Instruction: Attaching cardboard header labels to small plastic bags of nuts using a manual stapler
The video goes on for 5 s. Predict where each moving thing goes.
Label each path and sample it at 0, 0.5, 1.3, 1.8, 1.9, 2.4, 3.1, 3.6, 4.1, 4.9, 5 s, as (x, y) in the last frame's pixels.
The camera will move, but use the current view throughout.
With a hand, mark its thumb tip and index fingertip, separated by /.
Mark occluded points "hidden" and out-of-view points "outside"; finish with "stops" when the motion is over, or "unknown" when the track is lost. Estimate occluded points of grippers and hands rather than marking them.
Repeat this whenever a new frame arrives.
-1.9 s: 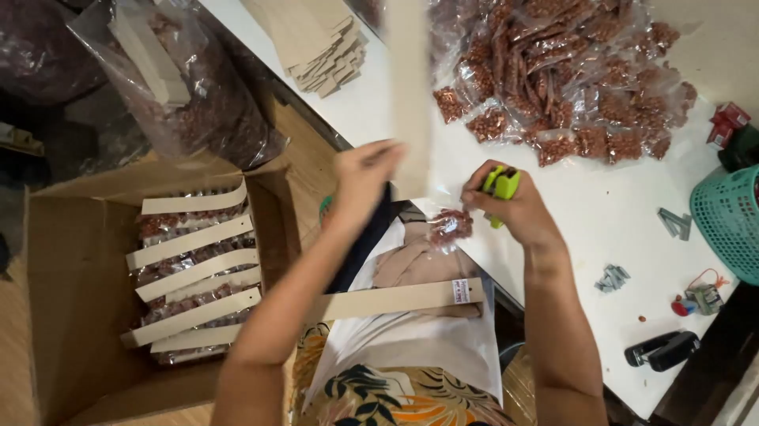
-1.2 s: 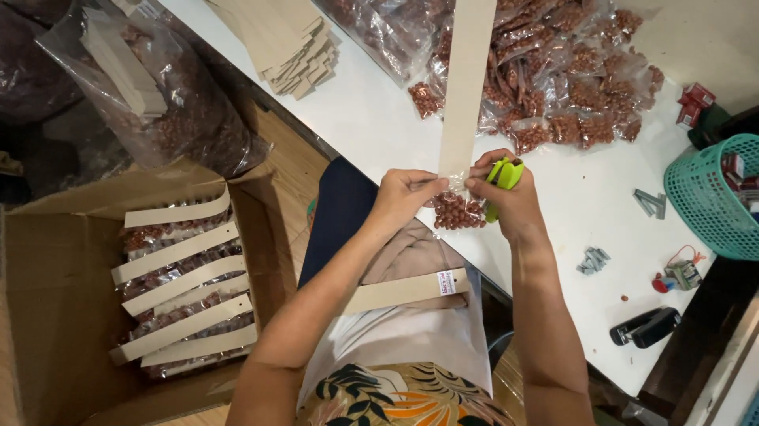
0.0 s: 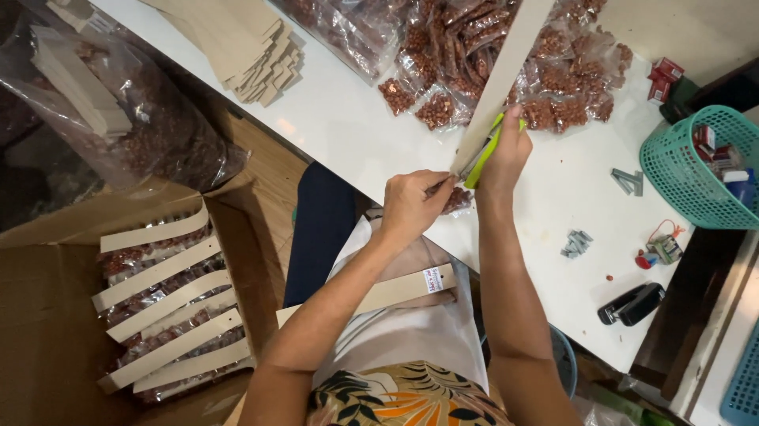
lime green stapler: (486, 151) (514, 104) (482, 145) (503, 146) (523, 138) (493, 138) (481, 196) (489, 186) (454, 141) (469, 139) (459, 134)
cardboard header strip with label: (504, 77) (402, 66) (445, 65) (460, 62) (477, 66) (497, 78) (386, 81) (386, 90) (410, 86) (464, 88) (442, 83)
small bag of nuts: (458, 199) (423, 194) hidden hidden hidden hidden (418, 203) (420, 205) (427, 210) (433, 213) (435, 214)
small bag of nuts: hidden hidden (442, 185) (449, 185) (461, 183) (464, 186) (413, 185) (416, 187) (426, 199) (434, 201) (435, 202)
small bag of nuts: hidden hidden hidden hidden hidden hidden (470, 172) (463, 181) (425, 181) (440, 193) (436, 189)
left hand: (452, 181)/(456, 177) (418, 174)/(414, 163) (427, 170)/(435, 158) (440, 162)/(440, 161) (446, 162)/(448, 160) (458, 170)/(462, 167) (398, 162)/(395, 157) (400, 162)/(397, 154) (416, 160)/(418, 159) (437, 170)/(440, 167) (427, 167)/(428, 165)
right hand: (505, 103)/(492, 106) (490, 100)/(508, 115) (450, 168)/(458, 149) (487, 132)/(488, 132) (552, 98)/(518, 118) (507, 86)/(493, 107) (470, 206)/(479, 190) (476, 201)/(478, 186) (428, 156)/(436, 142) (475, 91)/(463, 111) (459, 94)/(458, 116)

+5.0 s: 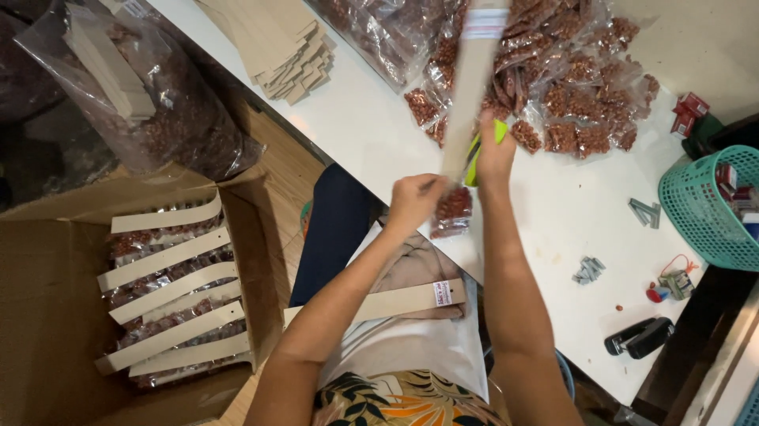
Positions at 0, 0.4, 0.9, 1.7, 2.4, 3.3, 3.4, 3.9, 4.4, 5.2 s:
lime green stapler: (482, 151) (498, 154) (478, 158) (490, 146) (536, 167) (505, 145) (494, 144) (492, 124) (498, 129) (484, 148)
cardboard header strip with label: (470, 101) (413, 113) (432, 106) (480, 115) (423, 135) (450, 134) (459, 134) (443, 144) (431, 149) (441, 147)
small bag of nuts: (449, 228) (440, 229) (443, 228) (455, 236) (450, 242) (455, 250) (455, 249) (459, 259) stops
small bag of nuts: (451, 217) (437, 216) (442, 215) (457, 223) (447, 227) (454, 236) (456, 235) (457, 245) stops
small bag of nuts: (453, 204) (432, 198) (442, 202) (444, 207) (445, 212) (453, 223) (456, 222) (456, 230) stops
small bag of nuts: hidden (462, 160) (443, 185) (460, 197) (442, 195) (452, 212) (456, 212) (454, 216) (449, 212) (454, 216)
small bag of nuts: hidden hidden hidden hidden (505, 180) (453, 198) (457, 200) (452, 202) (447, 196) (453, 201)
left hand: (446, 181)/(447, 180) (413, 171)/(414, 166) (433, 169)/(432, 164) (455, 178)/(458, 178) (428, 167)/(428, 162) (440, 174)/(442, 173) (446, 176)/(447, 173) (435, 175)/(436, 174) (429, 167)/(429, 166) (438, 162)/(441, 164)
right hand: (485, 113)/(482, 134) (475, 160)/(482, 145) (445, 163)/(457, 154) (495, 102)/(485, 121) (511, 176)/(525, 178) (522, 105)/(495, 128) (513, 106)/(485, 130) (465, 112)/(480, 118) (482, 135)/(503, 122) (456, 158)/(464, 143)

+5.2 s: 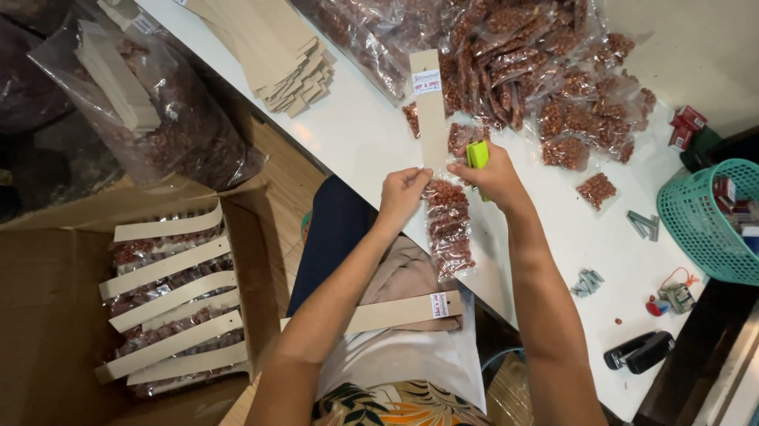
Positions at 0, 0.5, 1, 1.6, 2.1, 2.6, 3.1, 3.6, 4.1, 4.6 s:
lime green stapler: (478, 159) (487, 147) (476, 148) (505, 167) (519, 152) (491, 142) (503, 133) (475, 210) (476, 219) (511, 151)
cardboard header strip with label: (435, 157) (464, 155) (426, 171) (440, 164) (449, 162) (468, 163) (438, 182) (450, 182) (454, 182) (475, 193)
small bag of nuts: (454, 269) (456, 263) (459, 275) (458, 274) (458, 276) (459, 274) (460, 287) (464, 294) (461, 294) (461, 306)
small bag of nuts: (452, 254) (457, 250) (454, 261) (455, 260) (456, 262) (459, 262) (458, 273) (462, 280) (461, 281) (463, 293)
small bag of nuts: (449, 240) (457, 237) (451, 246) (453, 245) (455, 249) (460, 247) (456, 257) (460, 265) (460, 268) (464, 280)
small bag of nuts: (448, 226) (457, 225) (447, 232) (451, 231) (454, 237) (461, 235) (454, 243) (459, 251) (459, 254) (465, 265)
small bag of nuts: (447, 211) (446, 213) (445, 216) (450, 217) (454, 224) (463, 223) (451, 227) (457, 237) (459, 240) (467, 251)
small bag of nuts: (445, 194) (459, 202) (440, 199) (448, 203) (453, 211) (465, 210) (449, 214) (456, 223) (457, 227) (469, 236)
small bag of nuts: (464, 140) (463, 140) (463, 140) (468, 192) (453, 193) (467, 196) (446, 197) (451, 206) (455, 211) (473, 220)
small bag of nuts: hidden hidden hidden (480, 141) (480, 141) (479, 142) (478, 143) (467, 178) (460, 192) (478, 203)
left hand: (433, 172)/(436, 174) (451, 181)/(455, 180) (422, 176)/(425, 177) (430, 172)/(433, 163) (442, 168)/(443, 168) (458, 173)/(460, 172) (431, 175)/(432, 176) (439, 173)/(442, 169) (444, 165)/(448, 168) (465, 181)/(468, 182)
right hand: (450, 169)/(459, 154) (488, 100)/(474, 122) (450, 158)/(481, 149) (472, 160)/(482, 168) (534, 114)/(508, 133) (503, 95)/(482, 117) (483, 141)/(501, 139) (468, 190)/(473, 190) (468, 215)/(468, 204) (528, 112)/(505, 132)

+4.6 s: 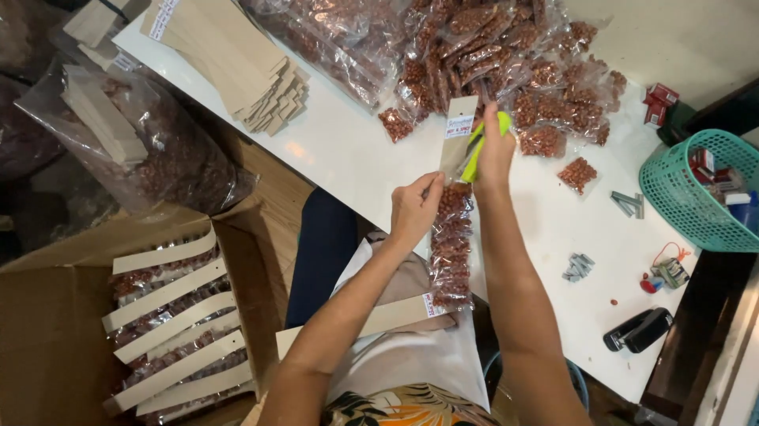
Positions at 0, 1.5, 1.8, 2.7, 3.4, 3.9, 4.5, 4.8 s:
lime green stapler: (480, 146) (472, 158) (492, 145) (561, 156) (520, 202) (482, 169) (503, 147) (479, 145)
cardboard header strip with label: (452, 189) (442, 210) (451, 215) (437, 228) (442, 224) (446, 224) (453, 229) (453, 229)
small bag of nuts: (451, 302) (458, 308) (458, 311) (462, 318) (464, 316) (461, 320) stops
small bag of nuts: (451, 289) (456, 295) (456, 297) (459, 300) (460, 299) (458, 302) stops
small bag of nuts: (451, 276) (454, 281) (454, 282) (453, 280) (457, 285) (455, 287) (456, 290) (455, 293)
small bag of nuts: (451, 262) (452, 267) (453, 268) (450, 265) (453, 272) (452, 274) stops
small bag of nuts: (451, 247) (450, 252) (453, 253) (447, 249) (450, 257) (451, 260) stops
small bag of nuts: (451, 232) (447, 235) (453, 237) (443, 235) (446, 242) (448, 246) (452, 248) (453, 250)
small bag of nuts: (452, 217) (445, 220) (452, 223) (439, 222) (443, 229) (447, 231) (452, 235) (452, 237)
small bag of nuts: (454, 199) (444, 207) (452, 209) (437, 211) (438, 215) (445, 216) (452, 221) (451, 224)
small bag of nuts: hidden (443, 191) (452, 195) (434, 198) (433, 199) (444, 203) (452, 208) hidden
small bag of nuts: (542, 141) (542, 141) (542, 141) (535, 148) (512, 179) (442, 189) (451, 193) (454, 199)
left hand: (440, 179)/(444, 180) (431, 164)/(434, 172) (440, 171)/(445, 176) (420, 175)/(426, 181) (421, 176)/(421, 175) (430, 176)/(433, 169) (444, 172)/(449, 178) (447, 177)/(451, 180)
right hand: (491, 106)/(473, 127) (451, 164)/(451, 160) (510, 108)/(488, 127) (539, 165)/(578, 163) (517, 211)/(526, 197) (452, 173)/(461, 155) (529, 110)/(500, 129) (485, 102)/(477, 126)

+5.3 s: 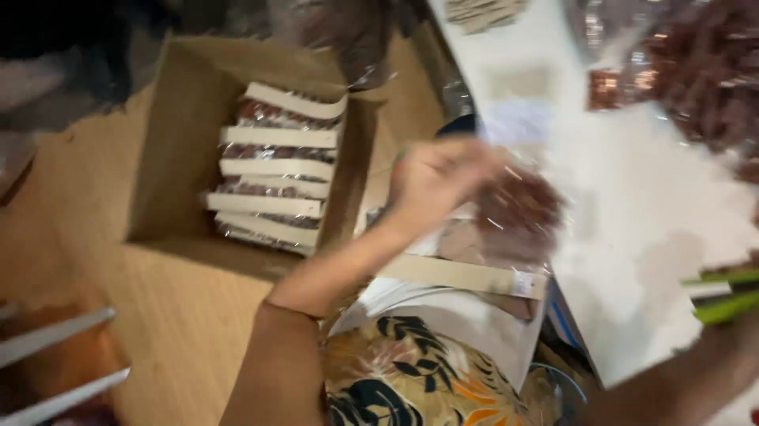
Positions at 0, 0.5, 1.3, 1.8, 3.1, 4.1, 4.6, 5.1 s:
lime green stapler: (726, 296) (695, 322) (742, 213) (737, 218) (706, 222) (738, 201) (651, 245) (708, 222)
cardboard header strip with label: (519, 172) (307, 99) stops
cardboard header strip with label: (457, 276) (457, 276) (462, 198) (534, 87) (698, 76) outside (626, 91) (709, 108)
small bag of nuts: hidden hidden hidden (670, 217) (622, 223) (653, 223) (582, 203) (608, 234)
small bag of nuts: hidden hidden hidden hidden hidden hidden (657, 215) (628, 217)
left hand: (502, 160)/(506, 155) (423, 169)/(409, 123) (444, 198)/(442, 195) (514, 167)/(515, 141) (638, 194)/(632, 188) (657, 213)/(663, 214) (590, 182)/(589, 169) (608, 196)/(626, 190)
right hand: outside (743, 294)/(708, 292) (720, 225)/outside (698, 209)/(711, 223) (660, 197)/(682, 195) outside (642, 256)/(662, 241) (664, 210)/(687, 200)

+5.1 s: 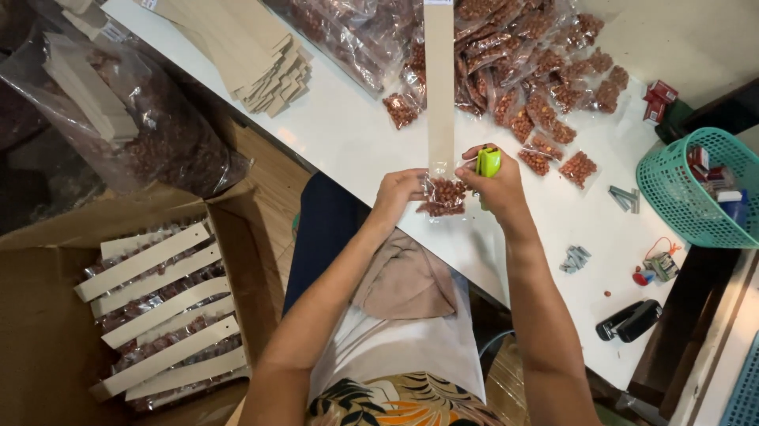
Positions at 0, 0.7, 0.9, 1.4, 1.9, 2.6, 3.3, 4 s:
lime green stapler: (487, 167) (495, 156) (490, 155) (517, 179) (480, 191) (488, 161) (477, 247) (438, 257)
cardboard header strip with label: (440, 92) (514, 82) (498, 87) (422, 104) (441, 98) (488, 106) (425, 116) (425, 116)
small bag of nuts: (442, 209) (438, 216) (437, 218) (434, 221) (436, 222) (457, 237) (459, 219) (459, 219)
small bag of nuts: (445, 191) (462, 200) (461, 202) (433, 201) (438, 211) (458, 225) (450, 203) (450, 203)
small bag of nuts: hidden hidden hidden (483, 193) (441, 197) (462, 210) (423, 165) (423, 165)
left hand: (422, 184)/(432, 172) (462, 180)/(464, 179) (461, 183)/(461, 180) (421, 175)/(420, 171) (434, 174)/(435, 172) (458, 193)/(460, 193) (444, 213)/(447, 197) (458, 278)/(450, 245)
right hand: (458, 174)/(468, 159) (524, 112)/(502, 123) (504, 107)/(491, 128) (487, 191)/(496, 186) (452, 191)/(461, 191) (493, 116)/(482, 138) (495, 248)/(490, 271) (531, 279)/(529, 256)

